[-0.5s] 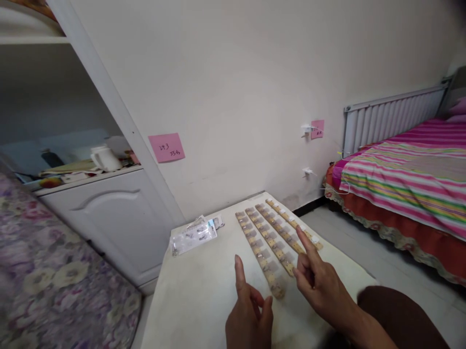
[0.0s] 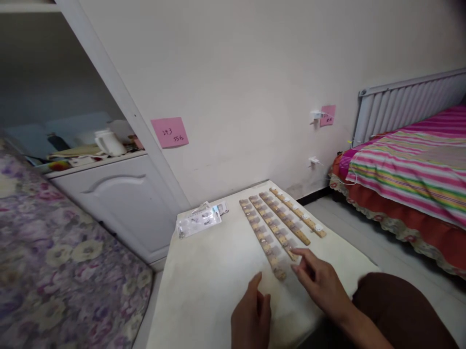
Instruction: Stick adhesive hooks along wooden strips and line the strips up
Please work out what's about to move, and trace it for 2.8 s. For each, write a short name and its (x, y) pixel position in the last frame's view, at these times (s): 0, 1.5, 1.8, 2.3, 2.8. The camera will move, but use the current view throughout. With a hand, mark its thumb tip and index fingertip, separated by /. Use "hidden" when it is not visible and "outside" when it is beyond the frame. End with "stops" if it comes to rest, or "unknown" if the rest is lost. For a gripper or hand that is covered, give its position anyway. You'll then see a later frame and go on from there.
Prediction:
left hand: (266, 295)/(260, 276) (261, 319)/(267, 309) (261, 319)/(267, 309) (261, 320)/(267, 309) (259, 307)/(258, 292)
right hand: (296, 268)/(292, 253) (281, 273)/(288, 273) (277, 273)/(282, 270) (275, 269)/(281, 271) (269, 271)/(274, 274)

